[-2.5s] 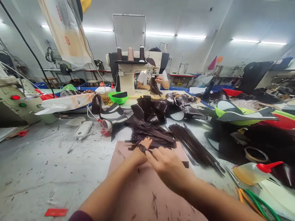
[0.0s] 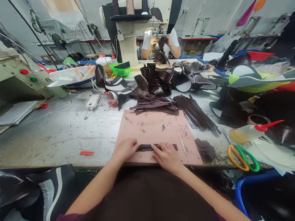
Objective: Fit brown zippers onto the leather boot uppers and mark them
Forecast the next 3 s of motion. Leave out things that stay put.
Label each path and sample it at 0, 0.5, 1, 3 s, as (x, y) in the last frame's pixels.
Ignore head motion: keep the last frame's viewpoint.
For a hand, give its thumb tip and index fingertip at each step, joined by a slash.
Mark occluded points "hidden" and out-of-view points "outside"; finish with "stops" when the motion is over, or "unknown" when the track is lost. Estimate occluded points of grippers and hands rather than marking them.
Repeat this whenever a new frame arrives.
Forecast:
brown zipper: (152, 147) (148, 148) (165, 146) hidden
brown leather boot upper with buckle: (155, 80) (155, 80) (155, 80) (144, 60)
thin white marking pen: (183, 145) (183, 145) (189, 120) hidden
left hand: (138, 143)/(135, 148) (130, 144)/(128, 150) (142, 142)/(140, 149) unknown
right hand: (154, 153)/(152, 145) (165, 149)/(161, 143) (190, 128)/(189, 124) (150, 29)/(150, 32)

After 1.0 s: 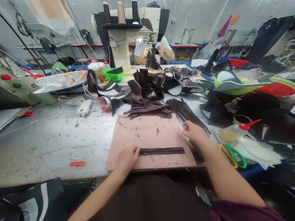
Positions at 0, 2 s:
brown leather boot upper with buckle: (148, 85) (137, 68)
right hand: (183, 131)/(182, 128) (140, 41)/(141, 43)

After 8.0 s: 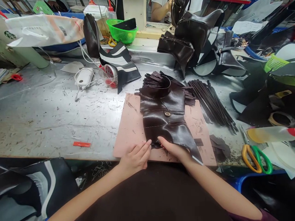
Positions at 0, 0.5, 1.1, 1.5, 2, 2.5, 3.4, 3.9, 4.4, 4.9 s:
brown zipper: (168, 145) (166, 145) (169, 145) (173, 144) (174, 141) (175, 140) (171, 138) (171, 136) (170, 137) (167, 137)
brown leather boot upper with buckle: hidden (166, 119) (168, 119) (166, 117) (167, 114) (165, 112) (166, 111) (165, 109) (163, 111) (162, 111)
scissors with yellow and green handles: (254, 157) (254, 157) (254, 157) (254, 157) (254, 157) (254, 157) (254, 157) (252, 145) (231, 182) (215, 168)
left hand: (144, 156)/(151, 148) (150, 154)/(151, 147) (163, 158)/(158, 140) (173, 168)/(170, 146) (176, 165)/(171, 149) (183, 165)/(179, 147) (192, 160)/(192, 137) (193, 160)/(188, 140) (191, 154)/(190, 136) (191, 154)/(189, 136)

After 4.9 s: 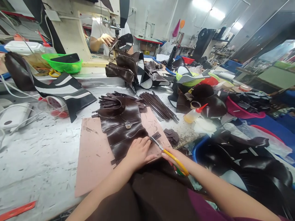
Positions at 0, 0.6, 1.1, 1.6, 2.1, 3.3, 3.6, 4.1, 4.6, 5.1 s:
brown zipper: (135, 149) (132, 150) (133, 148) (135, 151) (137, 158) (129, 149) (126, 146) (106, 132) (120, 147) (136, 165)
brown leather boot upper with buckle: (124, 128) (124, 126) (127, 125) (128, 127) (132, 129) (122, 150) (137, 149) (117, 134) (131, 165) (138, 166)
scissors with yellow and green handles: (171, 158) (194, 154) (194, 139) stops
left hand: (155, 155)/(150, 141) (155, 154)/(151, 142) (153, 147)/(152, 140) (152, 144)/(151, 141) (158, 155)/(159, 153) (91, 190)/(94, 171) (98, 158)/(98, 149) (97, 140)/(95, 135) (116, 160)/(116, 156) (119, 157)/(120, 154)
right hand: (160, 155)/(163, 157) (186, 150)/(186, 147) (194, 139)/(197, 134) (156, 141)/(154, 143) (157, 155)/(159, 153) (159, 149)/(148, 143) (153, 152)/(141, 148) (134, 135)/(123, 131) (147, 158)/(150, 164) (166, 168)/(157, 162)

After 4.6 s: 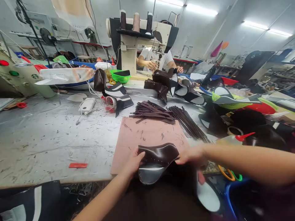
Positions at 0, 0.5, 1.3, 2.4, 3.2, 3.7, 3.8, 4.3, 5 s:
brown zipper: (151, 144) (162, 164) (165, 159) (157, 162) (155, 162) (157, 161) (158, 161) (160, 161) (161, 163)
brown leather boot upper with buckle: (158, 161) (163, 165) (170, 154) (167, 157) stops
left hand: (147, 152)/(146, 149) (150, 150)/(149, 149) (151, 152)/(146, 150) (143, 172)/(146, 179) (144, 169)/(146, 171) (145, 168)/(145, 170) (144, 168)/(144, 170) (151, 178)/(151, 163) (157, 180)/(159, 167)
right hand: (174, 161)/(175, 168) (192, 180)/(181, 171) (159, 161)/(160, 162) (155, 166)/(158, 169) (152, 162)/(156, 164) (155, 165)/(159, 166) (159, 164)/(164, 167) (161, 162)/(165, 165) (163, 164)/(166, 165)

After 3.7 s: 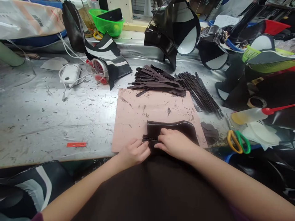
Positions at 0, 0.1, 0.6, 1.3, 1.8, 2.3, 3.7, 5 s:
brown zipper: (159, 139) (161, 139) (162, 139) (164, 141) (165, 138) (165, 139) (164, 136) (164, 136)
left hand: (146, 147)/(146, 149) (145, 147)/(145, 149) (153, 157)/(153, 142) (159, 157)/(161, 145) (159, 156)/(161, 146) (162, 153)/(165, 143) (173, 152)/(177, 147) (178, 151)/(183, 147)
right hand: (157, 143)/(162, 143) (161, 143)/(167, 144) (164, 140)/(168, 142) (166, 142)/(169, 142) (169, 141)/(170, 142) (176, 141)/(180, 144) (189, 141)/(190, 144) (201, 143)/(203, 147)

